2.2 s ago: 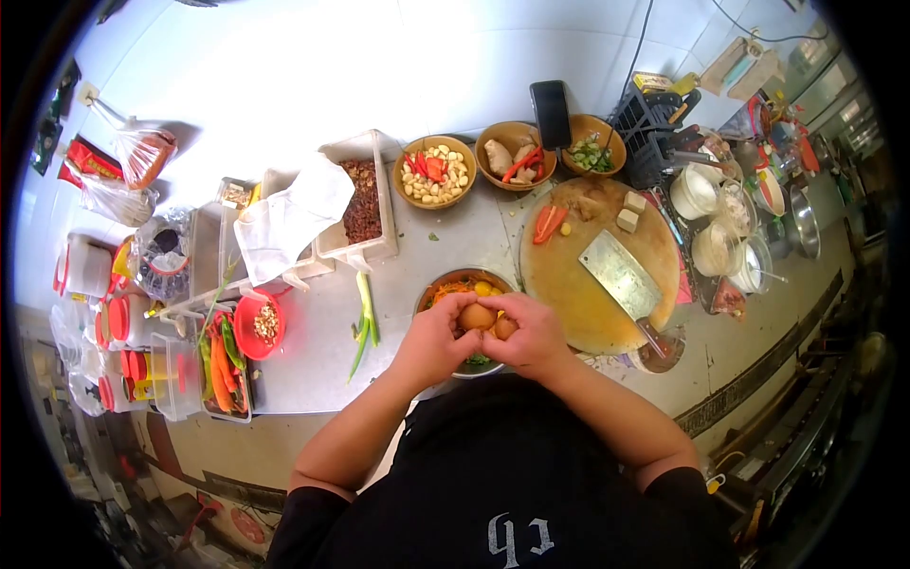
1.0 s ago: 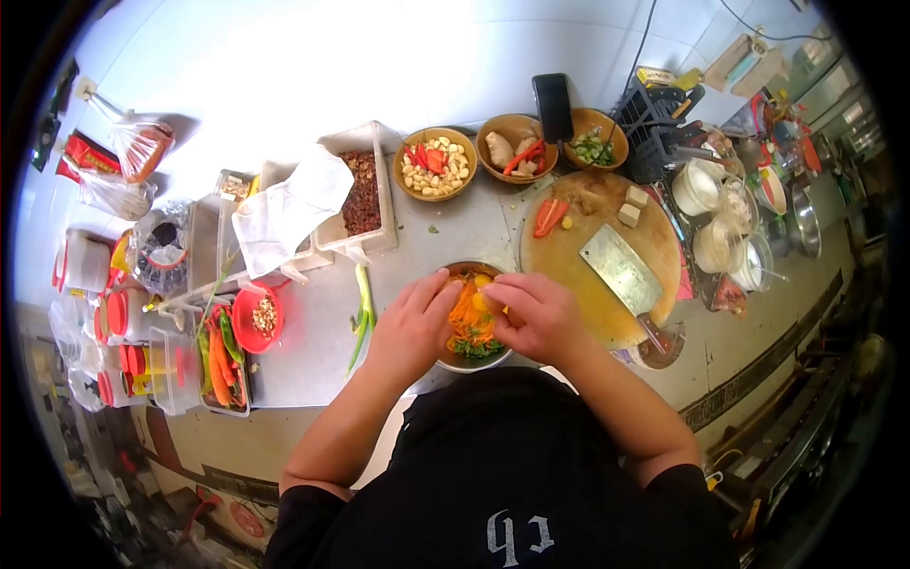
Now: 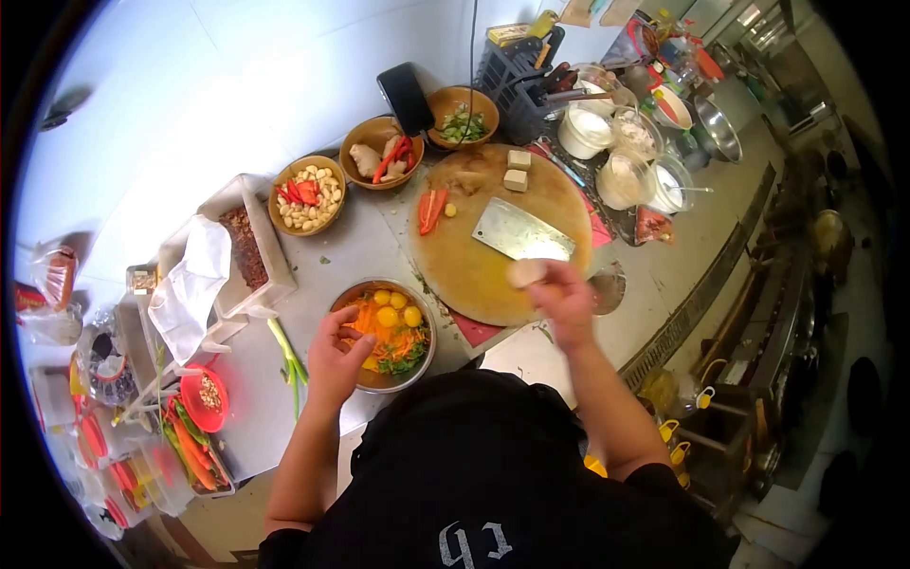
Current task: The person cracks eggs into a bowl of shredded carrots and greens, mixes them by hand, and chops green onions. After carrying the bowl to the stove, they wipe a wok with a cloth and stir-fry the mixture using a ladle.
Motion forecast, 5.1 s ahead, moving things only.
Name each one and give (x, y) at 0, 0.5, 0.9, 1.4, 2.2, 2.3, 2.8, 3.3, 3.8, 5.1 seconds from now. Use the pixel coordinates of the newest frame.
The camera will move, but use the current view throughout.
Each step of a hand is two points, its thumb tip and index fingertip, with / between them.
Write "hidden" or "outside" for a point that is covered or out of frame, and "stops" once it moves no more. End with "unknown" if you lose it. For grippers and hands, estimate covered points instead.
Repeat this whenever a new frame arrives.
brown egg: hidden hidden hidden (460, 296) (374, 337) (372, 339) (378, 330) (382, 324) (379, 326) hidden
left hand: (374, 340)/(356, 312) (364, 333)/(350, 312) (358, 343)/(346, 322) (385, 347)/(374, 312) (378, 351)/(366, 336) (378, 348)/(368, 332) (350, 353)/(343, 325) (330, 355)/(328, 329) (380, 349)/(379, 323) (331, 350)/(334, 351)
right hand: (531, 290)/(536, 265) (604, 286)/(599, 281) (558, 278)/(562, 258) (462, 301)/(470, 281) (381, 349)/(373, 327) (381, 351)/(372, 331) (390, 337)/(372, 315) (399, 331)/(376, 311) (393, 342)/(387, 312) (566, 289)/(570, 264)

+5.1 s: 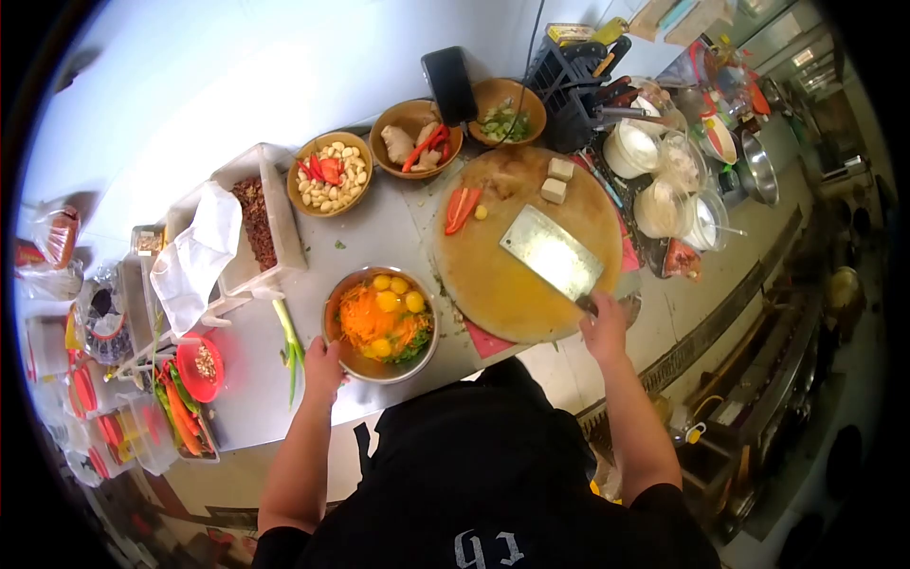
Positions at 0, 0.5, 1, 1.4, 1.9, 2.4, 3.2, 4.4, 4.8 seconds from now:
cleaver with wooden handle: (552, 255) (552, 255) (552, 255) (552, 255) (552, 255) (552, 255) (552, 255) (563, 256) (550, 277)
handful of green onion pieces: hidden hidden hidden hidden (527, 137) (513, 273) (512, 269) (522, 275) (526, 265)
left hand: (336, 343)/(338, 344) (370, 386)/(362, 385) (362, 406)/(356, 405) (353, 396)/(346, 394) (341, 392)/(338, 390) (373, 341)/(363, 335) (366, 378)/(354, 374) (517, 277)/(517, 268) (524, 284)/(525, 276)
right hand: (587, 316)/(596, 291) (530, 131)/(527, 116) (524, 118)/(520, 114) (513, 131)/(513, 127) (524, 136)/(522, 135) (523, 274)/(514, 261) (514, 125)/(515, 119) (605, 316)/(604, 284) (601, 320)/(595, 316)

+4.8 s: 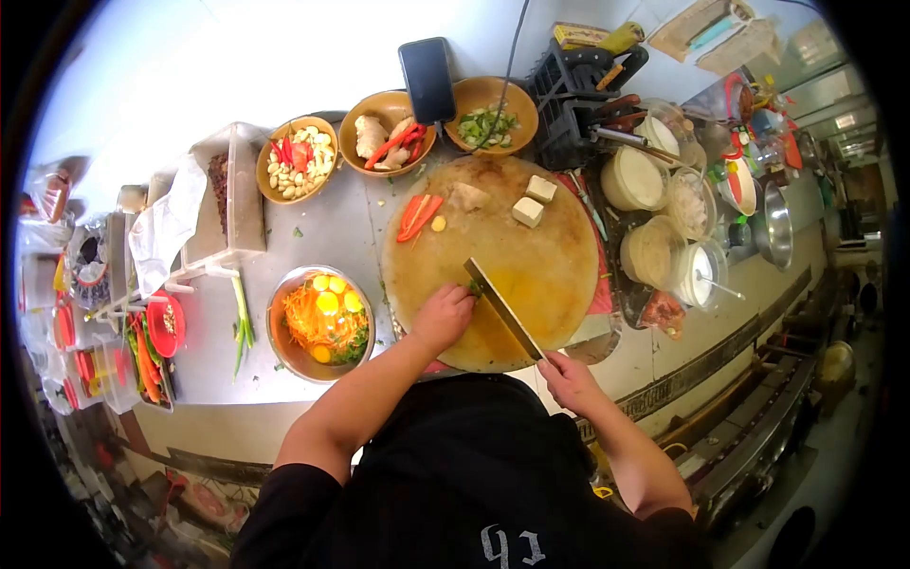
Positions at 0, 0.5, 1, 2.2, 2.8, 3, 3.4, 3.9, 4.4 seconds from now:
cleaver with wooden handle: (500, 307) (491, 310) (474, 292) (463, 309) (451, 297) (451, 301) (434, 289) (433, 290) (426, 298)
left hand: (469, 309)/(472, 301) (466, 311)/(470, 299) (462, 309)/(470, 298) (454, 322)/(460, 305) (449, 315)/(455, 302) (447, 314)/(452, 302) (442, 314)/(449, 297) (441, 319)/(447, 307) (436, 322)/(443, 308)
right hand: (539, 369)/(539, 361) (534, 356)/(533, 352) (515, 337)/(518, 347) (509, 356)/(512, 362) (496, 343)/(499, 349) (501, 348)/(502, 353) (483, 335)/(487, 342) (480, 337)/(484, 345) (473, 339)/(479, 346)

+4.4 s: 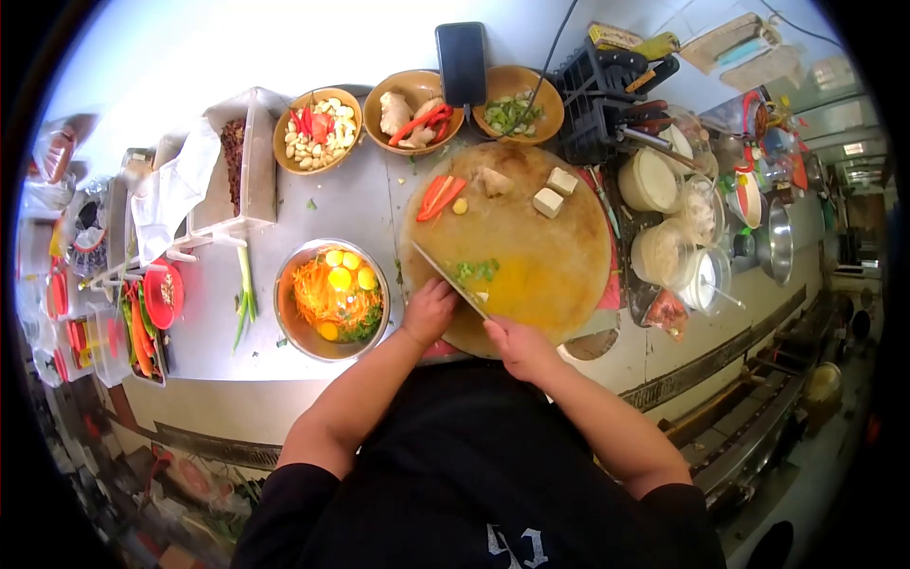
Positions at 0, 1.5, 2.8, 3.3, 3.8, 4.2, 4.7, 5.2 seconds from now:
cleaver with wooden handle: (448, 279) (423, 282) (441, 267) (428, 283) (424, 296) (435, 288) (505, 295) (502, 297)
handful of green onion pieces: (475, 272) (472, 277) (475, 273) (471, 277) (472, 277) (473, 277) (473, 284) (476, 292)
left hand: (451, 305)/(459, 292) (445, 316)/(455, 305) (449, 310)/(458, 299) (445, 312)/(455, 299) (446, 320)/(454, 309) (448, 324)/(458, 312) (465, 300)/(465, 278) (487, 287)/(471, 259)
right hand: (492, 324)/(494, 332) (479, 325)/(481, 333) (487, 314)/(490, 325) (482, 321)/(485, 331) (476, 326)/(477, 333) (484, 328)/(482, 333) (526, 339)/(524, 342) (536, 332)/(531, 373)

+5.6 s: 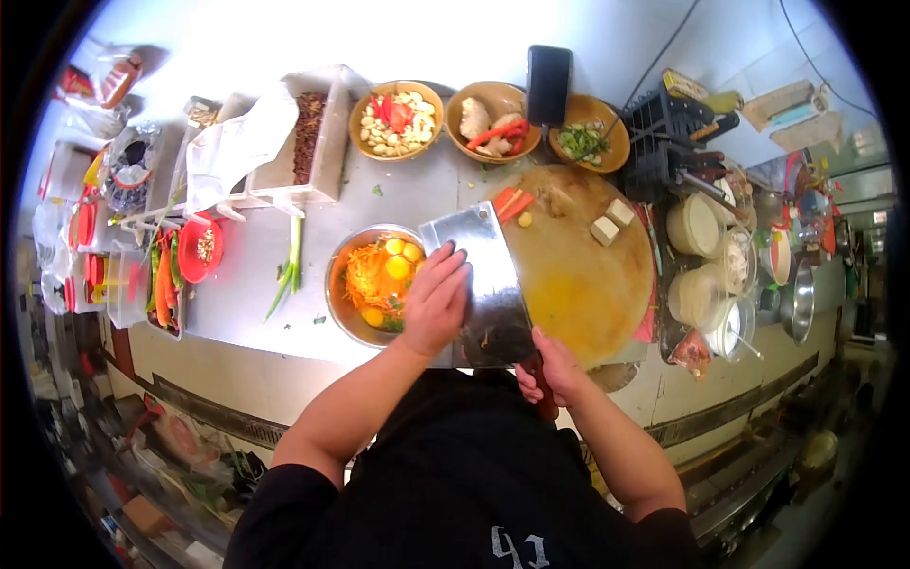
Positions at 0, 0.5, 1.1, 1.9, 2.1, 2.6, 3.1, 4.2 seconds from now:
steel mixing bowl of shredded carrots and greens: (381, 284) (381, 284) (381, 284) (438, 283) (496, 291) (515, 305) stops
cleaver with wooden handle: (479, 283) (408, 251) (543, 300) (576, 291) stops
handful of green onion pieces: (473, 310) (381, 318) (373, 300) hidden hidden hidden hidden hidden
left hand: (463, 280)/(464, 268) (381, 304)/(379, 295) (341, 302)/(321, 276) (389, 314)/(399, 303) (442, 309)/(448, 305) (459, 313)/(456, 282) (460, 319)/(465, 282) (462, 321)/(466, 281)
right hand: (535, 326)/(527, 370) (482, 297)/(477, 349) (566, 361)/(585, 335) (544, 313)/(560, 285) (490, 323)/(511, 271) (515, 329)/(496, 292) (493, 317)/(491, 286) (489, 312)/(495, 271)

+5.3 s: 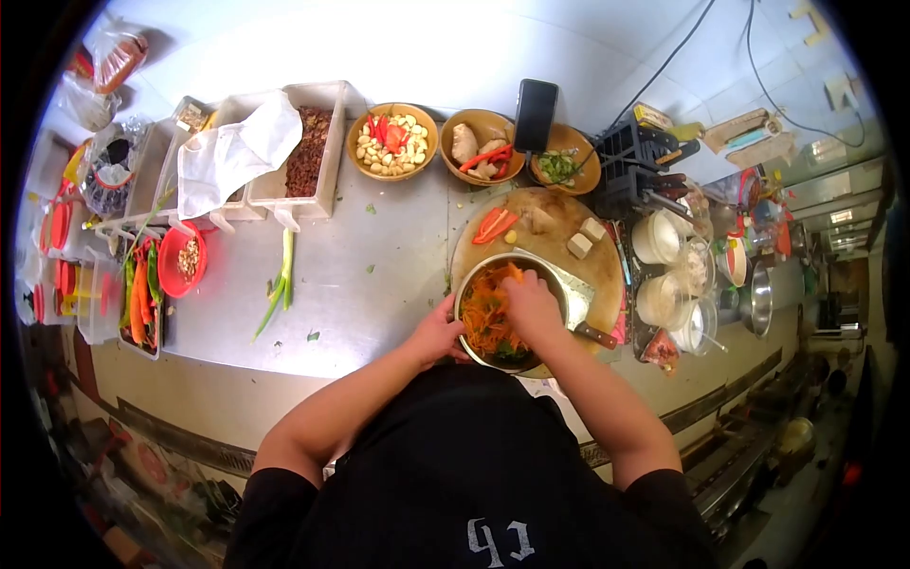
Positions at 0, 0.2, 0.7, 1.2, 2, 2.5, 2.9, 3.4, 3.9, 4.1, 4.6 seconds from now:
right hand: (506, 313)/(504, 284) (505, 325)/(502, 287) (516, 313)/(509, 291) (497, 328)/(509, 287) (510, 321)/(507, 289) (487, 335)/(475, 299) (502, 323)/(491, 299) (498, 314)/(496, 293) (508, 327)/(495, 290) (506, 333)/(496, 305) (501, 305)/(523, 286)

